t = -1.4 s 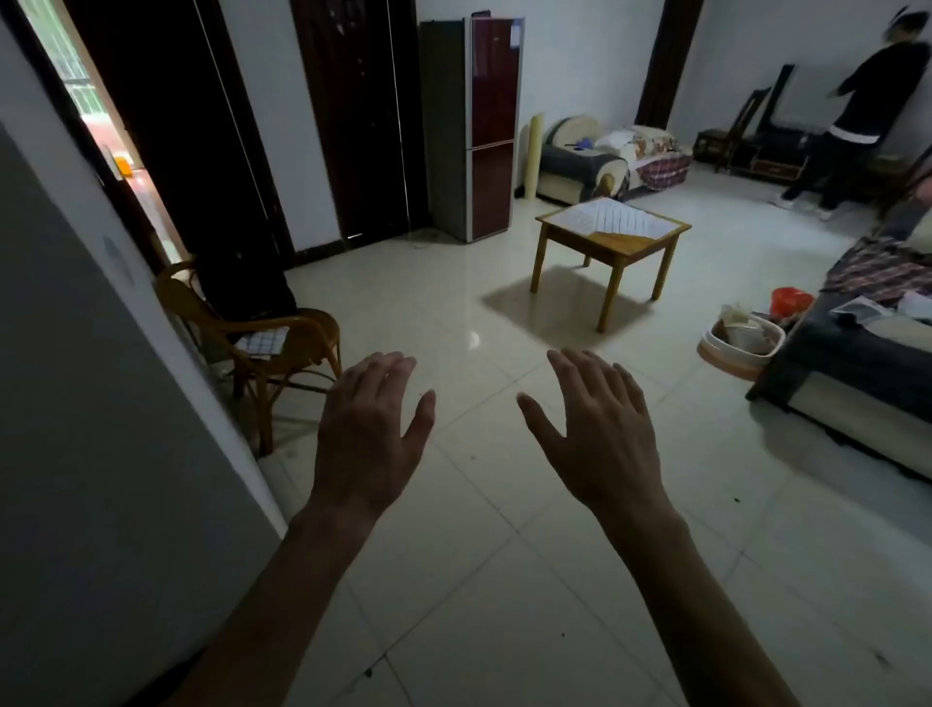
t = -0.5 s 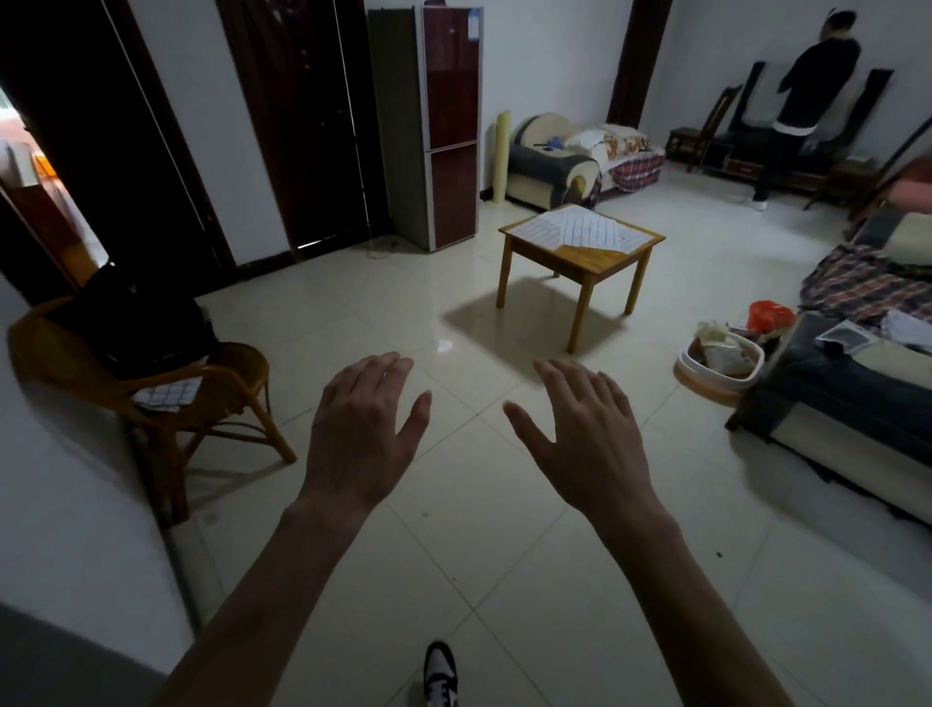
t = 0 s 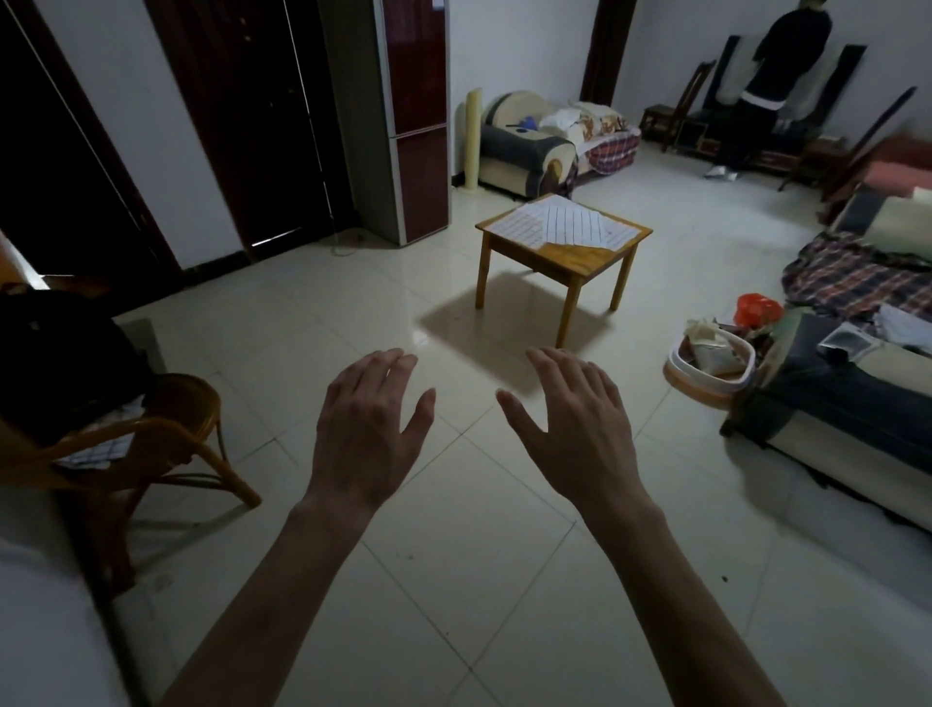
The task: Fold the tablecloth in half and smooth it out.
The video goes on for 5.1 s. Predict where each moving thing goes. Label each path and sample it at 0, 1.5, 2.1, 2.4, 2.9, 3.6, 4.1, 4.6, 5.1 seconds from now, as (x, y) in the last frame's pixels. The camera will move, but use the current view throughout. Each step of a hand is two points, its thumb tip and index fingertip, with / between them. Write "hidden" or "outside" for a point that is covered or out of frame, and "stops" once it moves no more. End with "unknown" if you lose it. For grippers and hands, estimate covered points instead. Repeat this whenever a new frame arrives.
left hand: (426, 392)/(404, 363) (531, 224)/(520, 219) (554, 186)/(545, 183) (566, 178)/(559, 176) (588, 171)/(579, 172) (591, 169)/(584, 168) (583, 167)/(577, 168) (578, 189)/(572, 190) (568, 214)/(565, 213)
right hand: (504, 394)/(535, 357) (564, 230)/(578, 224) (577, 190)/(589, 190) (589, 178)/(601, 180) (606, 174)/(614, 179) (607, 170)/(611, 175) (600, 164)/(605, 170) (595, 183)/(600, 186) (586, 213)/(589, 214)

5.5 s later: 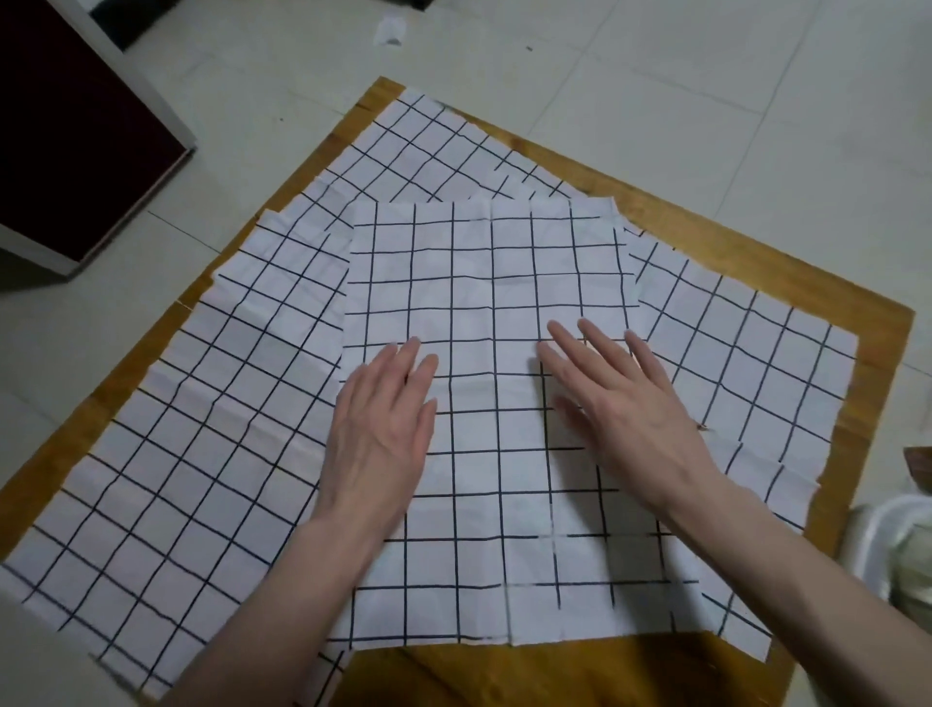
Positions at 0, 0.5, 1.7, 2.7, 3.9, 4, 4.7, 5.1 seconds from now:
white grid-patterned tablecloth: (497, 401) (498, 405) (474, 353) (491, 448) (488, 458) stops
left hand: (424, 400)/(423, 361) (424, 408)/(428, 394) (259, 366)/(263, 319) (393, 617)/(390, 551) (463, 663)/(437, 571) (453, 663)/(424, 572) (446, 670)/(412, 575) (476, 646)/(449, 560)
right hand: (561, 393)/(548, 349) (563, 408)/(558, 398) (692, 318)/(686, 281) (627, 567)/(624, 513) (521, 655)/(532, 552) (542, 652)/(554, 548) (641, 609)/(665, 522) (628, 535)/(674, 480)

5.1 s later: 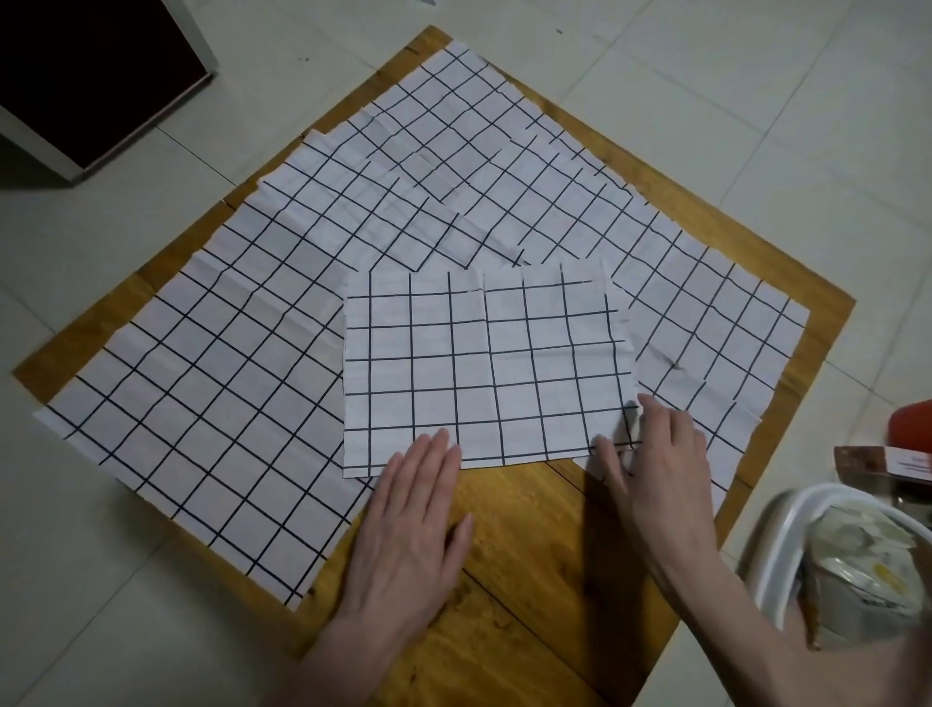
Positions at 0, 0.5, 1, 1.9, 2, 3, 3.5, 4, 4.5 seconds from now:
white grid-patterned tablecloth: (492, 366) (489, 363) (509, 378) (429, 376) (423, 383) (441, 379) (461, 395) (473, 400) (469, 401)
left hand: (467, 510)/(450, 447) (509, 508)/(492, 445) (533, 528)/(516, 462) (406, 509)/(367, 440) (398, 508)/(354, 432) (409, 504)/(376, 441) (460, 538)/(448, 481) (429, 520)/(401, 456) (438, 536)/(431, 472)
right hand: (600, 442)/(644, 403) (596, 428)/(634, 390) (632, 413)/(654, 389) (406, 459)/(398, 409) (393, 459)/(385, 416) (473, 439)/(472, 392) (476, 457)/(486, 417) (480, 503)/(483, 447) (461, 529)/(455, 465)

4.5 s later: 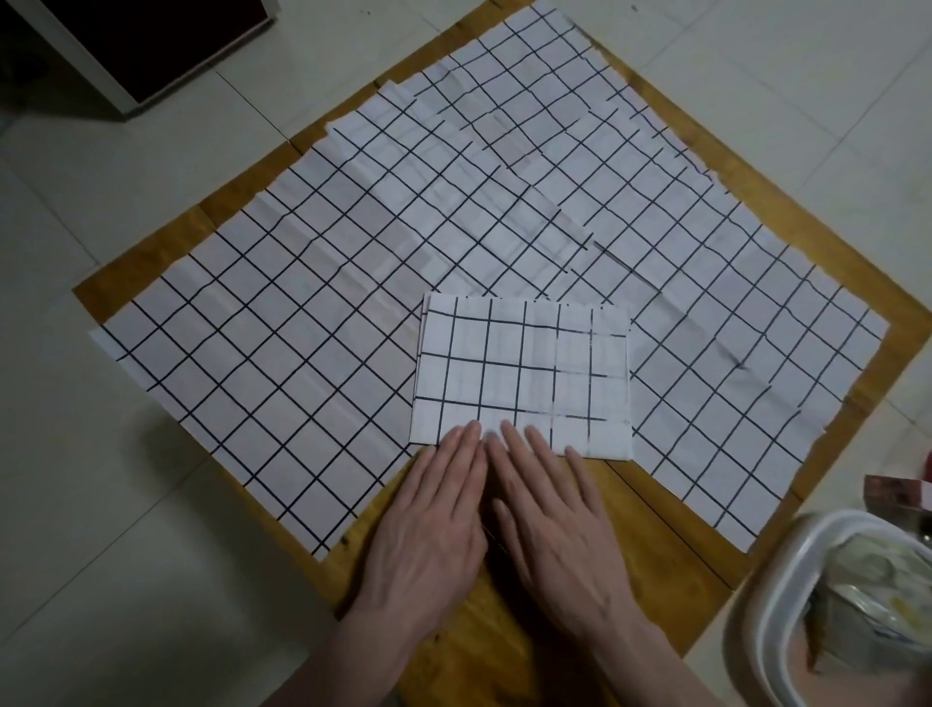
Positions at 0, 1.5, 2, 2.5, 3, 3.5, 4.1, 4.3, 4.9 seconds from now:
white grid-patterned tablecloth: (523, 375) (515, 376) (515, 374) (518, 374) (526, 382) (548, 401) (503, 398) (494, 391) (489, 391)
left hand: (477, 505)/(475, 441) (460, 507)/(452, 447) (483, 505)/(454, 446) (533, 508)/(516, 443) (537, 517)/(520, 451) (545, 537)/(534, 469) (469, 519)/(458, 457) (453, 545)/(451, 454) (460, 516)/(451, 462)
right hand: (503, 501)/(502, 437) (559, 501)/(588, 442) (578, 448)/(601, 435) (579, 433)/(634, 410) (596, 417)/(638, 394) (600, 457)/(606, 442) (530, 449)/(542, 391) (489, 446)/(494, 386) (475, 442)/(478, 394)

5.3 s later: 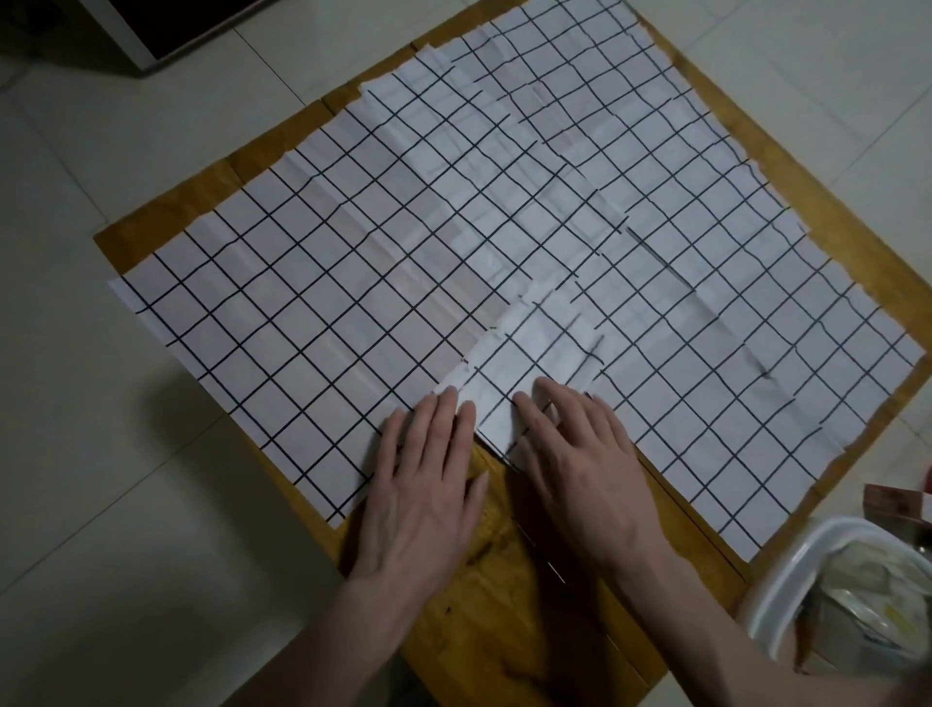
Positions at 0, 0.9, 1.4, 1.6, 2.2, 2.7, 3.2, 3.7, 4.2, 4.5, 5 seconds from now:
white grid-patterned tablecloth: (526, 370) (550, 388) (562, 389) (562, 387) (562, 388) (570, 415) (562, 432) (579, 447) (574, 448) (568, 467) (573, 555)
left hand: (481, 468)/(456, 403) (499, 530)/(492, 448) (507, 503)/(497, 432) (513, 501)/(497, 430) (514, 477)/(499, 429) (530, 455)/(514, 407) (528, 452)/(508, 394) (526, 432)/(506, 392) (518, 418)/(522, 413) (518, 432)/(521, 423) (529, 500)/(538, 495)
right hand: (527, 441)/(528, 396) (507, 525)/(522, 445) (508, 514)/(529, 440) (531, 510)/(562, 440) (591, 483)/(609, 442) (595, 410)/(626, 363) (595, 431)/(609, 431) (601, 464)/(601, 448) (610, 451)/(605, 460) (609, 475)/(611, 466) (617, 579)/(621, 566)

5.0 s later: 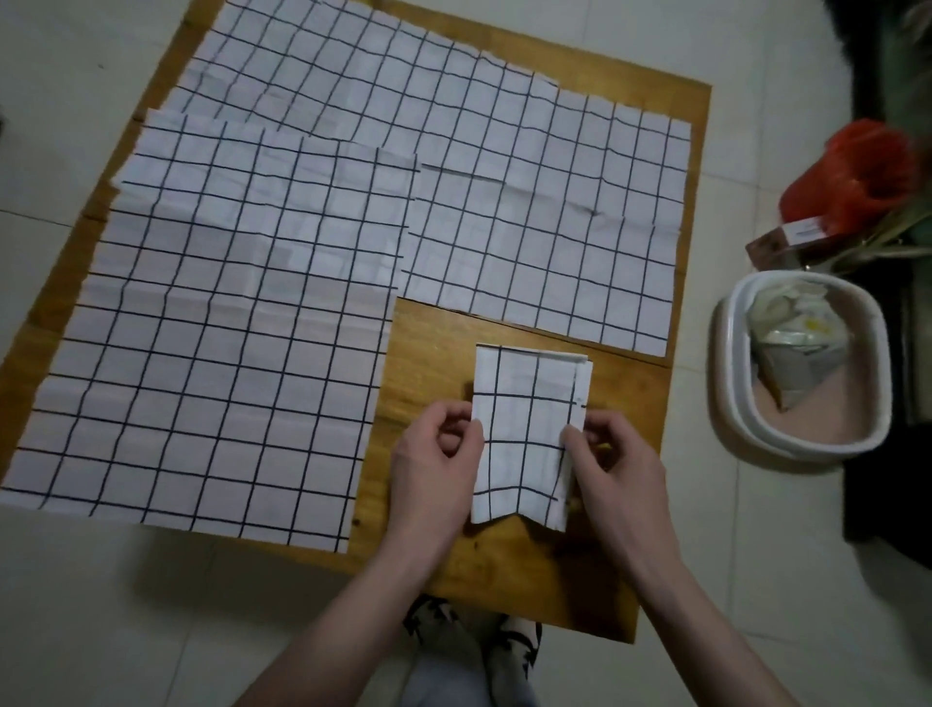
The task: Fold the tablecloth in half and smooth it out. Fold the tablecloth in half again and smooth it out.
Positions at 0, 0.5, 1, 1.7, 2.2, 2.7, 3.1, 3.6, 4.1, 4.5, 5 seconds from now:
white grid-patterned tablecloth: (529, 434) (571, 488) (585, 505) stops
left hand: (474, 419)/(478, 410) (515, 465)/(522, 449) (529, 481)/(537, 468) (538, 533)/(534, 491) unknown
right hand: (570, 428)/(568, 418) (629, 483)/(621, 488) (640, 506)/(645, 511) (671, 557)/(683, 501) unknown

